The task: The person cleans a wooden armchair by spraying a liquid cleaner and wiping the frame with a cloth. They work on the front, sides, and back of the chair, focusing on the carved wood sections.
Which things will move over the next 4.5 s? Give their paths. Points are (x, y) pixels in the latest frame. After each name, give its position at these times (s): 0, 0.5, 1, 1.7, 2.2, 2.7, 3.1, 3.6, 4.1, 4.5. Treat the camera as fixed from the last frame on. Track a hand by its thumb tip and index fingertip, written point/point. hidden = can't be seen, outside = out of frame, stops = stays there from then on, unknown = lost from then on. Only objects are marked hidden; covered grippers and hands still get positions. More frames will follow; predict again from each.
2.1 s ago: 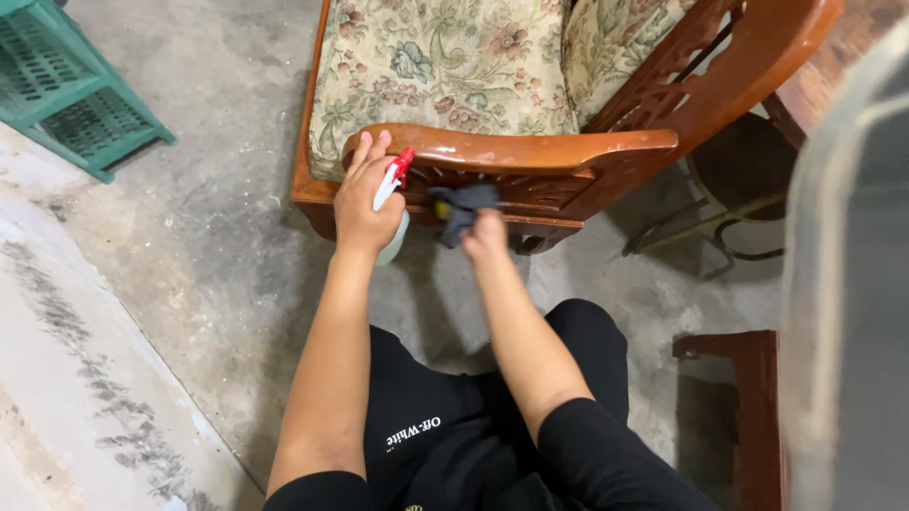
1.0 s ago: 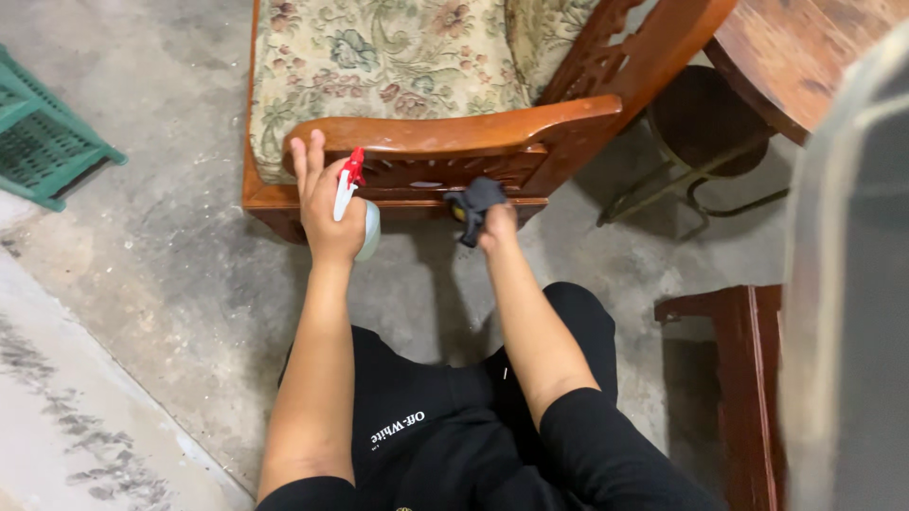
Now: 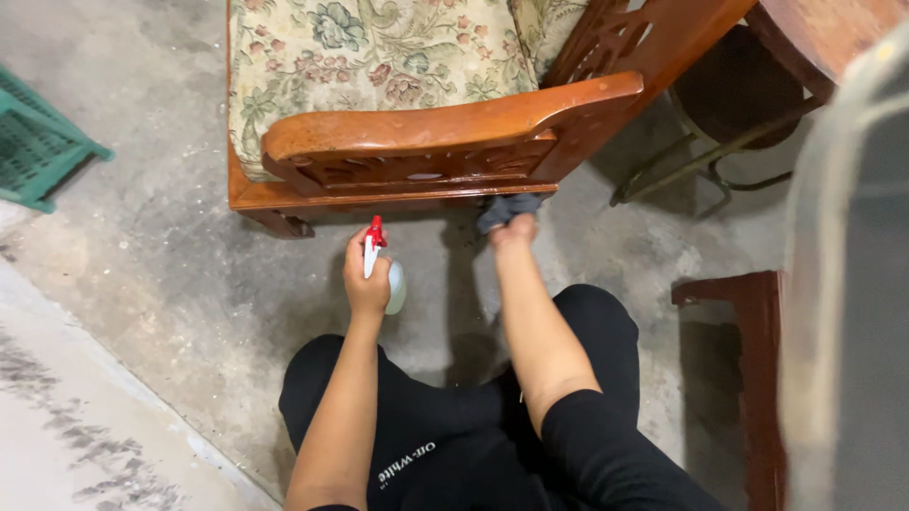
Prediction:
spray bottle with red and white nozzle: (382, 267) (417, 242) (448, 231) (489, 231) (464, 222) (400, 226) (359, 235) (316, 258) (302, 262) (388, 248)
gray and yellow cloth: (506, 212) (478, 198) (535, 191) (537, 196) (533, 191) (507, 181) (492, 183) (390, 199) (353, 201) (515, 203)
left hand: (383, 260)/(374, 231) (422, 237)/(414, 205) (456, 230)/(452, 199) (494, 236)/(494, 201) (470, 231)/(467, 198) (409, 228)/(402, 198) (370, 237)/(354, 207) (313, 254)/(299, 226) (295, 260)/(283, 227) (388, 238)/(392, 206)
right hand: (518, 189)/(519, 201) (493, 186)/(480, 170) (562, 171)/(544, 150) (556, 174)/(544, 157) (556, 166)/(542, 153) (514, 165)/(501, 147) (493, 170)/(498, 160) (391, 244)/(378, 195) (373, 230)/(346, 191) (518, 219)/(519, 192)

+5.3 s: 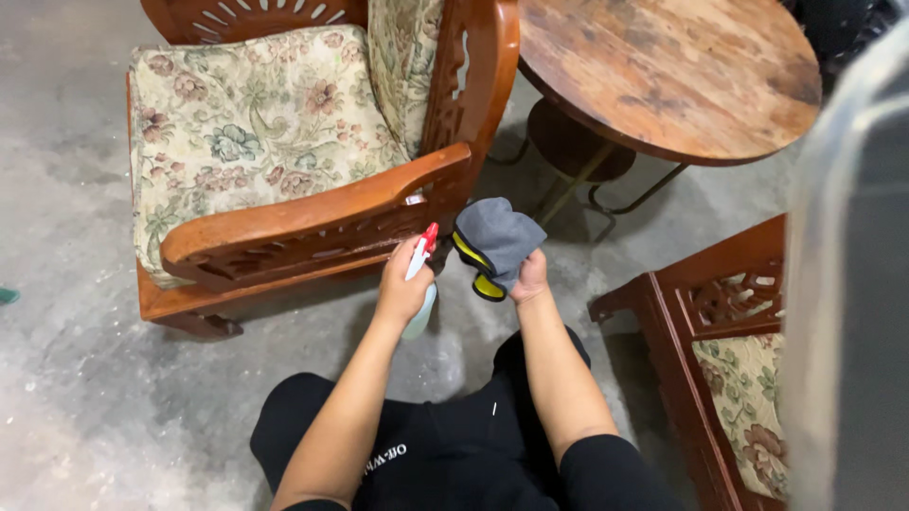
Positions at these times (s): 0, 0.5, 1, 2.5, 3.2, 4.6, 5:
spray bottle with red and white nozzle: (420, 281) (429, 265) (410, 289) (406, 227) stops
gray and yellow cloth: (496, 243) (501, 234) (499, 210) (479, 70) (448, 190) (480, 57) (459, 179)
left hand: (430, 267)/(428, 239) (431, 265)/(437, 229) (420, 274)/(432, 252) (404, 196)/(412, 175) (394, 202)/(403, 179) (404, 205)/(415, 180) (404, 201)/(411, 180)
right hand: (522, 234)/(498, 221) (534, 225)/(499, 209) (531, 202)/(503, 186) (471, 70)/(476, 58) (443, 195)/(452, 172) (476, 65)/(497, 24) (456, 186)/(471, 152)

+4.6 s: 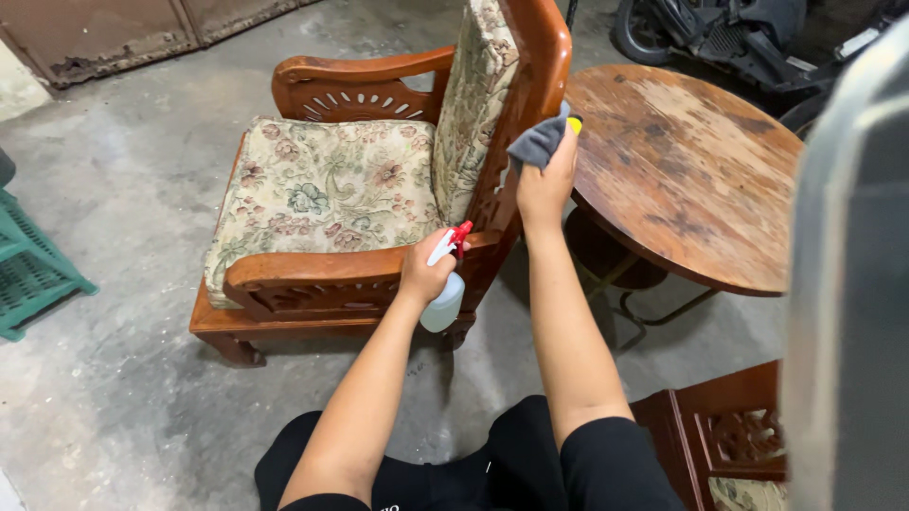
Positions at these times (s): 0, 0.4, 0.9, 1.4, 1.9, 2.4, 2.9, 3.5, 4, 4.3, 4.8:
spray bottle with red and white nozzle: (445, 278) (440, 278) (440, 281) (438, 282) (444, 282) (452, 280) (461, 277) stops
gray and yellow cloth: (543, 141) (504, 242) (533, 161) (517, 207) (520, 220) (542, 207) (493, 315) (495, 313) (531, 261) (528, 253) (561, 190)
left hand: (447, 256)/(462, 236) (448, 253)/(459, 235) (448, 254)/(459, 237) (447, 254)/(458, 237) (452, 255)/(463, 240) (455, 259)/(470, 239) (465, 259)/(478, 238) (468, 261)/(483, 238) (471, 261)/(486, 240) (475, 255)/(490, 235) (475, 255)/(486, 238)
right hand: (538, 147)/(563, 116) (499, 247)/(520, 219) (528, 173)/(554, 140) (511, 211)/(536, 189) (516, 218)/(533, 202) (547, 204)/(546, 191) (500, 300)/(485, 299) (511, 294)/(490, 293) (536, 259)/(521, 256) (538, 242)/(537, 233) (529, 201)/(580, 180)

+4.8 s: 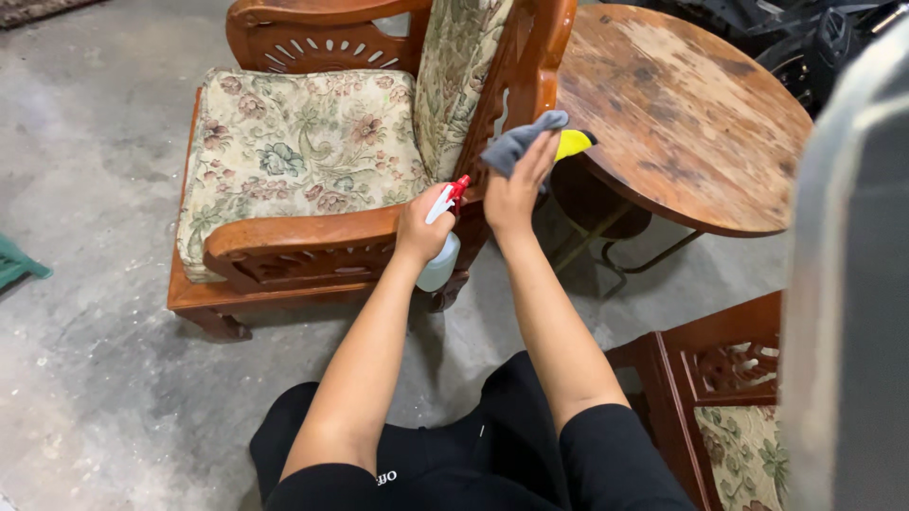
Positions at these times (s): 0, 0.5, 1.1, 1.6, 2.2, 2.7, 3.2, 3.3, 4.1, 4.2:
spray bottle with red and white nozzle: (440, 237) (395, 259) (281, 304) (251, 321) (246, 336) (235, 345) (215, 392) (213, 396) (260, 367) (283, 354)
gray and yellow cloth: (530, 143) (488, 188) (391, 216) (369, 239) (321, 261) (371, 246) (269, 264) (251, 269) (316, 274) (364, 259)
left hand: (448, 212)/(458, 195) (396, 233)/(405, 210) (275, 280)/(272, 251) (246, 295)/(241, 268) (236, 302)/(230, 276) (226, 323)/(218, 293) (204, 375)/(192, 343) (202, 380)/(187, 348) (252, 351)/(242, 317) (276, 338)/(270, 304)
right hand: (498, 156)/(548, 132) (452, 222)/(466, 179) (393, 262)/(373, 225) (350, 276)/(340, 236) (324, 300)/(291, 261) (354, 283)/(343, 240) (259, 305)/(231, 266) (243, 303)/(216, 277) (333, 310)/(304, 299) (388, 303)/(356, 285)

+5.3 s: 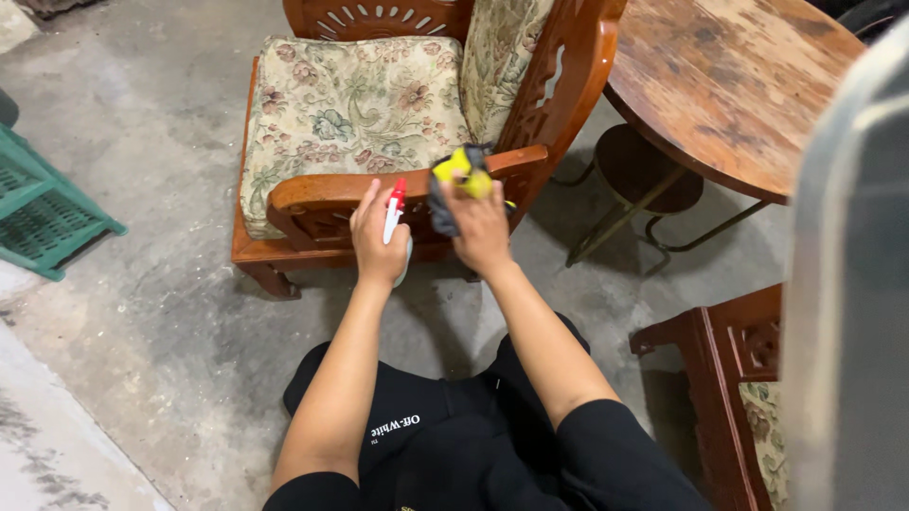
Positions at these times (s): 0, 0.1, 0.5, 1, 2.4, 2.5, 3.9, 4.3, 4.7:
spray bottle with red and white nozzle: (398, 231) (411, 228) (426, 223) (430, 226) (372, 272) (364, 272) (405, 336) (443, 330) (456, 317)
gray and yellow cloth: (462, 185) (506, 176) (491, 203) (491, 209) (511, 227) (506, 233) (468, 294) (504, 283) (510, 284)
carved wooden armchair with floral cushions: (415, 131) (415, 131) (415, 131) (415, 131) (404, 138) (404, 138) (443, 164) stops
left hand: (400, 224)/(392, 189) (412, 223)/(414, 185) (427, 211)/(430, 174) (427, 216)/(434, 178) (357, 250)/(351, 223) (348, 249)/(340, 220) (408, 330)/(411, 300) (448, 318)/(455, 287) (467, 294)/(452, 273)
right hand: (463, 225)/(446, 183) (493, 224)/(494, 175) (480, 241)/(486, 189) (488, 237)/(488, 193) (501, 216)/(511, 188) (495, 223)/(505, 194) (491, 277)/(460, 274) (521, 269)/(495, 259) (517, 270)/(508, 272)

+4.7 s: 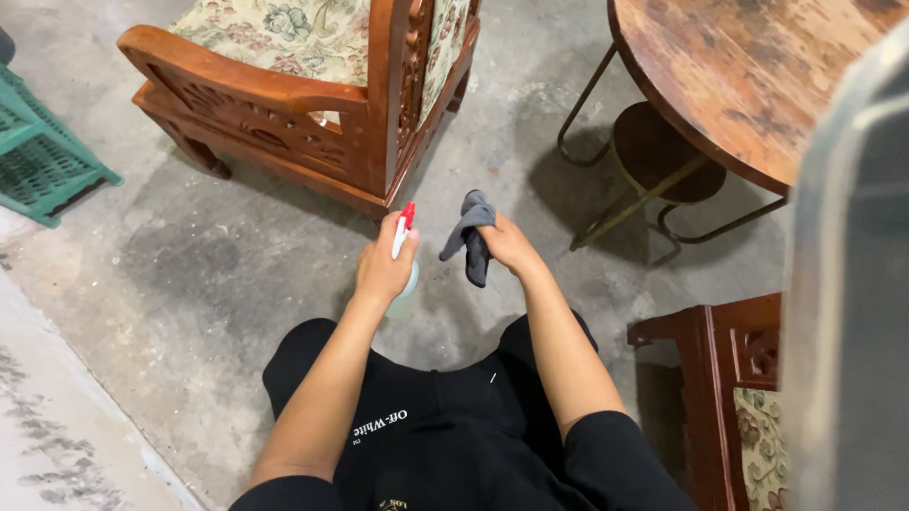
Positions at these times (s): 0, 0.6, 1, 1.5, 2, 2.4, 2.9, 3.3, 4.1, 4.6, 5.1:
spray bottle with red and white nozzle: (403, 255) (416, 237) (427, 238) (430, 238) (449, 246) (424, 241) (436, 236) (414, 247) (362, 251) (304, 191) (312, 167)
gray and yellow cloth: (472, 234) (468, 241) (473, 242) (473, 245) (451, 219) (482, 239) (464, 258) (469, 231) (429, 199) (423, 73) (388, 145)
left hand: (415, 233)/(404, 212) (447, 256)/(390, 199) (436, 239)/(417, 192) (438, 241)/(421, 198) (457, 257)/(452, 214) (424, 229)/(417, 186) (452, 231)/(431, 186) (424, 247)/(431, 206) (369, 261)/(379, 230) (308, 185)/(305, 143) (321, 148)/(327, 106)
right hand: (479, 220)/(472, 222) (472, 224)/(464, 226) (487, 240)/(486, 199) (487, 234)/(489, 236) (469, 221)/(453, 221) (497, 231)/(485, 221) (473, 242)/(453, 236) (504, 215)/(473, 203) (469, 181)/(437, 173) (372, 92)/(414, 54) (346, 175)/(370, 130)

